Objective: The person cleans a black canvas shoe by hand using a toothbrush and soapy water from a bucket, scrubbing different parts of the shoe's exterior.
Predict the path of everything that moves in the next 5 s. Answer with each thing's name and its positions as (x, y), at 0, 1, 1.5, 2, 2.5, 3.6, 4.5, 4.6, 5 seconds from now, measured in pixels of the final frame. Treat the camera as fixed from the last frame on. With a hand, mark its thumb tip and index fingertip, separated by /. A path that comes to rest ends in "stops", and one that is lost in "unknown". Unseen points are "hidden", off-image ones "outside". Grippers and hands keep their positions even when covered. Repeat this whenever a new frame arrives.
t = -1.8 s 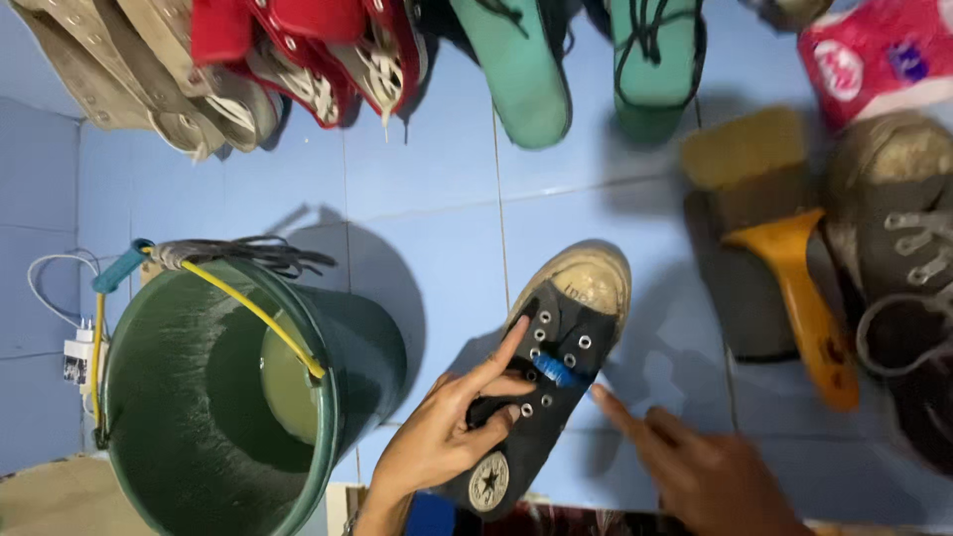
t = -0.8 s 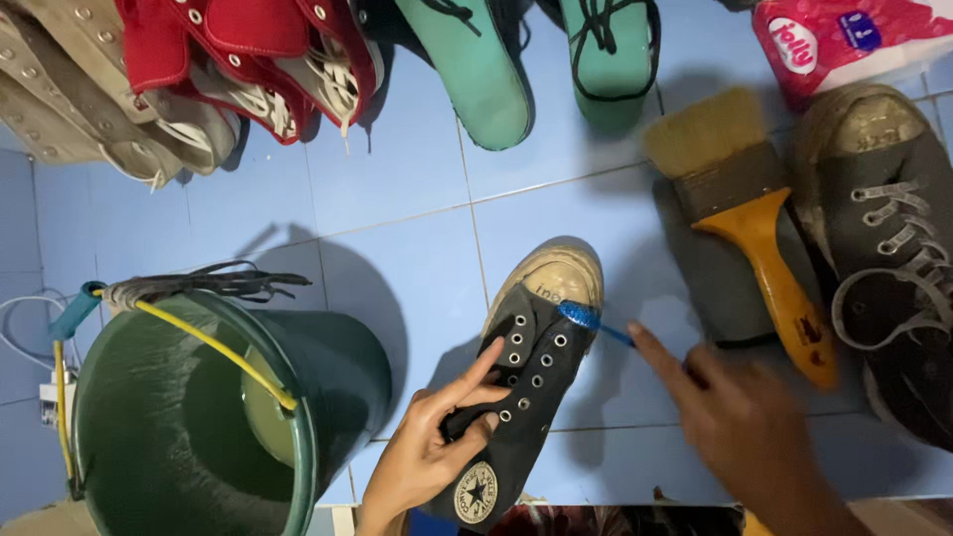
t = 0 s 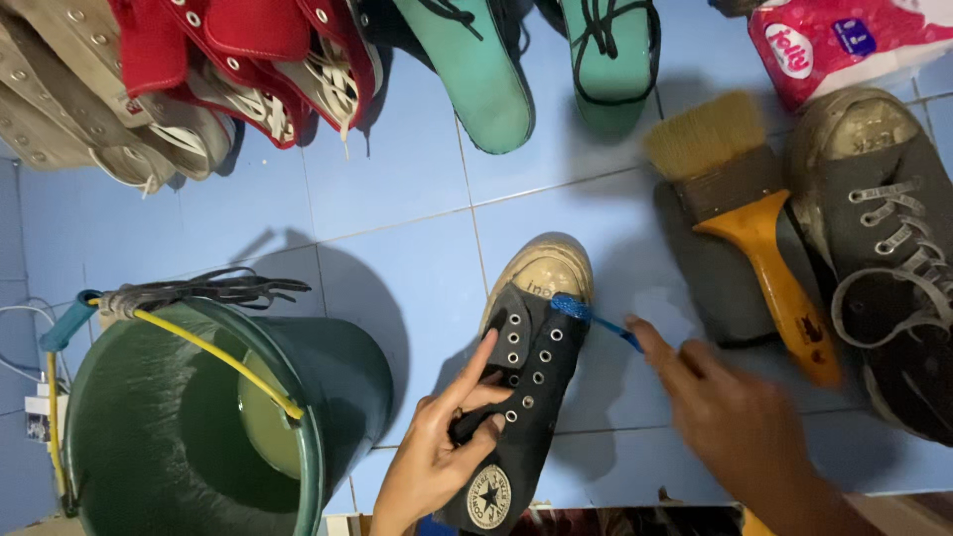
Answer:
black high-top canvas shoe without laces: (521, 381) (515, 382) (508, 383) (502, 384) (497, 386) (496, 387) (502, 388) stops
blue toothbrush: (614, 328) (583, 346) (563, 399) (569, 398) (558, 421) (552, 400) (573, 333) (582, 312) (577, 310)
left hand: (499, 419)/(489, 333) (481, 413)/(460, 331) (471, 408)/(453, 326) (464, 409)/(451, 331) (460, 409)/(450, 334) (461, 410)/(455, 333) (468, 413)/(461, 334) (471, 415)/(466, 336) (471, 413)/(469, 336)
right hand: (681, 369)/(633, 323) (648, 388)/(609, 349) (628, 417)/(582, 393) (644, 413)/(592, 381) (583, 407)/(611, 394) (573, 350)/(593, 345) (595, 271)/(624, 288) (609, 255)/(629, 257) (571, 278)/(608, 256)

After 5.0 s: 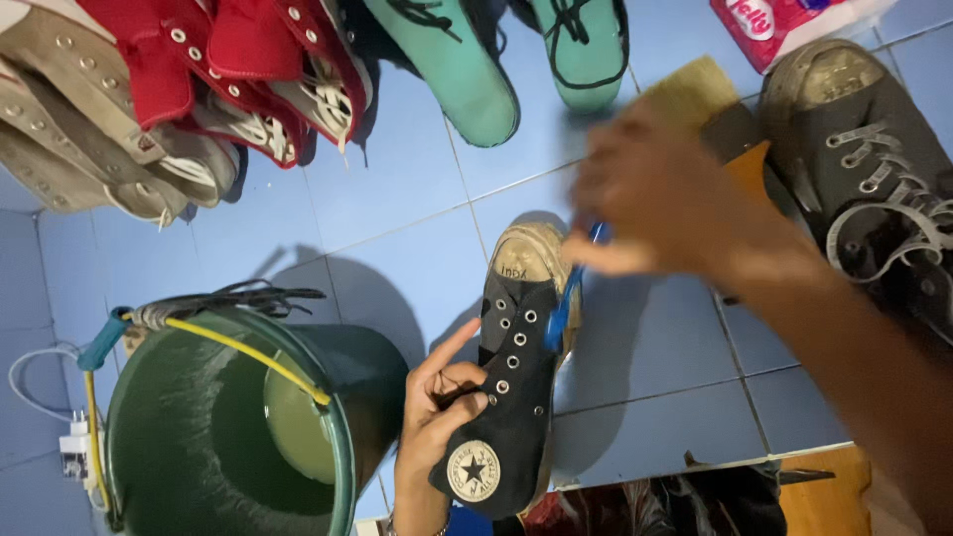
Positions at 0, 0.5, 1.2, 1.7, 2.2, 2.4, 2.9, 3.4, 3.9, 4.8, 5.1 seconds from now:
black high-top canvas shoe without laces: (518, 369) (512, 368) (511, 370) (459, 459) stops
blue toothbrush: (575, 278) (579, 259) (566, 331) (607, 208) (204, 426) (169, 462) hidden hidden hidden hidden hidden
left hand: (486, 393)/(476, 320) (482, 394)/(468, 321) (478, 393)/(463, 322) (523, 468)/(494, 381) outside outside outside outside outside outside outside
right hand: (565, 247)/(598, 223) (594, 192)/(628, 207) (597, 283)/(605, 275) (630, 266)/(597, 232) (301, 425)/(235, 415) (241, 444)/(184, 446) (253, 405)/(264, 406) (274, 386)/(276, 405) (314, 407)/(332, 426) (310, 406)/(323, 427) (261, 389)/(266, 405)

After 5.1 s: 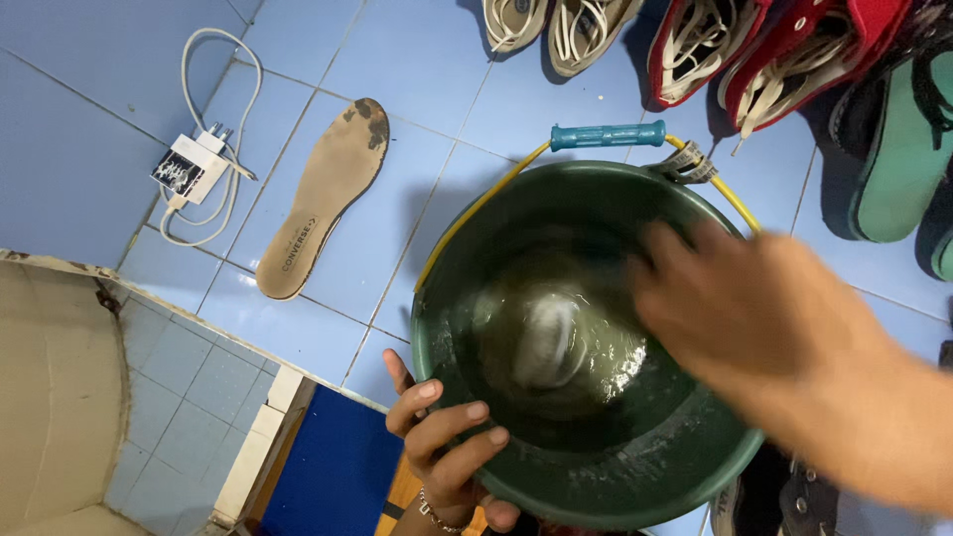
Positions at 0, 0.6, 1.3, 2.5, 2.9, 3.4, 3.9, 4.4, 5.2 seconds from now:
black high-top canvas shoe without laces: (789, 491) (789, 491) (789, 491) outside (833, 453) (861, 443) (851, 457) (925, 476) (929, 456)
blue toothbrush: hidden hidden (680, 350) (917, 523) (807, 520) (805, 516) (810, 514) (800, 526) (821, 479)
left hand: (494, 527)/(500, 439) (501, 516)/(505, 437) (522, 424)/(515, 433) outside/(817, 496) (692, 503)/(684, 483) (720, 508)/(708, 499) (703, 512)/(682, 469) (752, 514)/(742, 488) (749, 502)/(753, 475)
right hand: (693, 298)/(674, 314) (662, 381)/(611, 389) (763, 391)/(760, 386) outside/(919, 533) outside/(862, 528) outside/(833, 534) outside/(838, 525) outside/(835, 521) outside/(849, 511)

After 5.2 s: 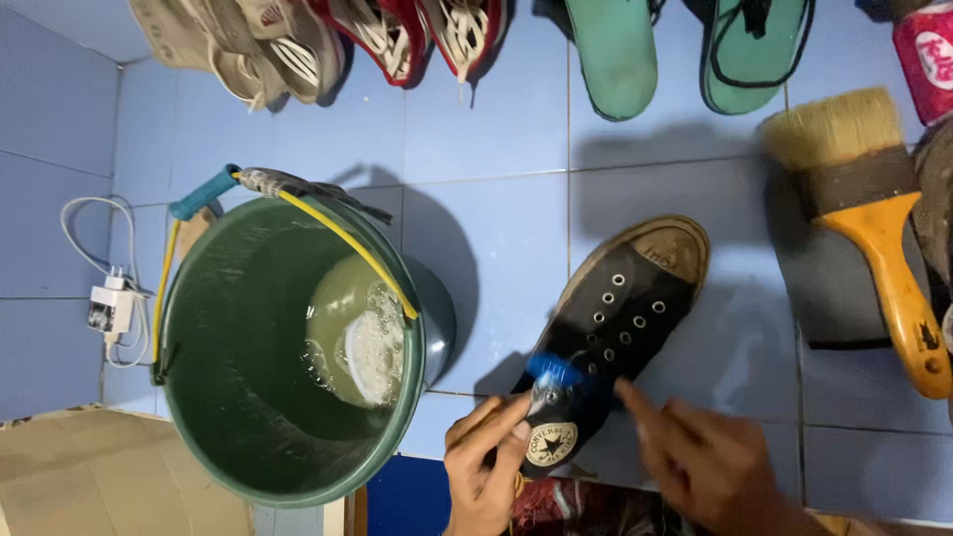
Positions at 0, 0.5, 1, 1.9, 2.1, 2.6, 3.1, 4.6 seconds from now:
black high-top canvas shoe without laces: (614, 339) (617, 339) (619, 336) (591, 369) (590, 367) (603, 370) (611, 360) (604, 354)
blue toothbrush: (599, 384) (604, 399) (588, 414) (570, 410) (571, 410) (582, 403) (611, 358) (591, 381)
left hand: (525, 431)/(533, 404) (530, 426)/(542, 399) (525, 414)/(526, 386) (515, 410)/(531, 399) (511, 406)/(528, 395) (519, 394)/(531, 414) (518, 381)/(529, 402) (515, 394)/(537, 399)
right hand: (642, 460)/(624, 407) (648, 432)/(634, 394) (640, 425)/(616, 384) (602, 321)/(616, 338) (605, 321)/(623, 340) (611, 322)/(641, 341) (622, 297)/(643, 310) (617, 324)/(630, 326)

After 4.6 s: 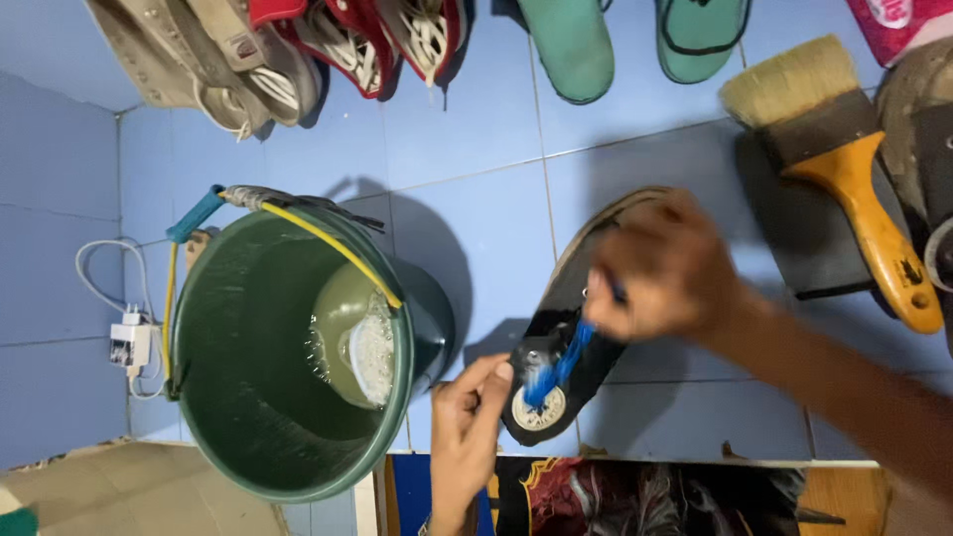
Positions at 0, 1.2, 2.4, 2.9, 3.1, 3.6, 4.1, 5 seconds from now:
black high-top canvas shoe without laces: (581, 320) (580, 325) (588, 306) (609, 294) (602, 305) (595, 299) stops
blue toothbrush: (573, 348) (585, 378) (589, 367) (567, 395) (568, 385) (567, 374) (595, 328) (592, 296)
left hand: (506, 372)/(530, 377) (503, 361)/(527, 358) (519, 342)/(544, 342) (524, 344)/(548, 343) (524, 343)/(547, 341) (525, 336)/(548, 333) (522, 333)/(539, 339) (516, 340)/(536, 352)
right hand: (591, 291)/(605, 291) (596, 306)/(614, 300) (606, 281)/(618, 278) (579, 300)/(598, 305) (592, 284)/(602, 289) (589, 278)/(586, 270) (608, 279)/(626, 281) (615, 261)/(607, 244)

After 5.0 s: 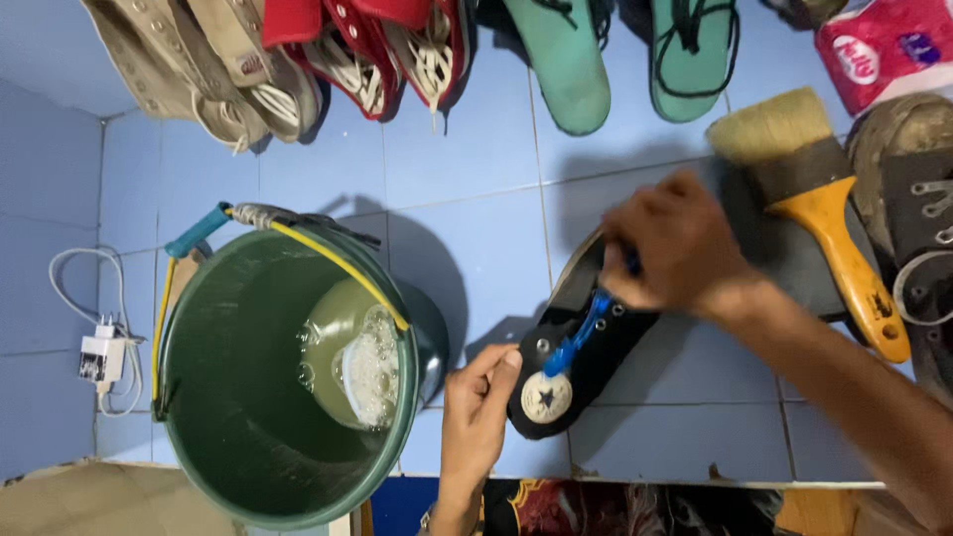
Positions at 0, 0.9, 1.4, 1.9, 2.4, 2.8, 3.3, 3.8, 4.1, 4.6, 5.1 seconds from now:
black high-top canvas shoe without laces: (588, 320) (596, 322) (597, 329) (599, 330) (599, 323) (600, 341) (596, 345) (597, 338) (599, 333) (615, 308) (614, 311)
blue toothbrush: (591, 317) (609, 324) (598, 348) (579, 396) (608, 368) (601, 375) (592, 361) (603, 350) (670, 260) (618, 399) (619, 420)
left hand: (517, 359)/(535, 371) (523, 355)/(535, 364) (512, 352)/(529, 363) (524, 371)/(542, 362) (517, 364)/(533, 376) (519, 350)/(538, 365) (519, 350)/(530, 373) (513, 358)/(528, 380) (505, 374)/(522, 384) (540, 391)/(554, 386) (549, 396)/(567, 391)
right hand: (613, 283)/(606, 268) (624, 289)/(621, 284) (617, 290)/(618, 281) (616, 311)/(615, 306) (634, 321)/(633, 304) (601, 306)/(605, 297) (589, 305)/(595, 300) (598, 279)/(610, 269) (706, 279)/(708, 274) (638, 451)/(630, 438) (648, 452)/(652, 451)

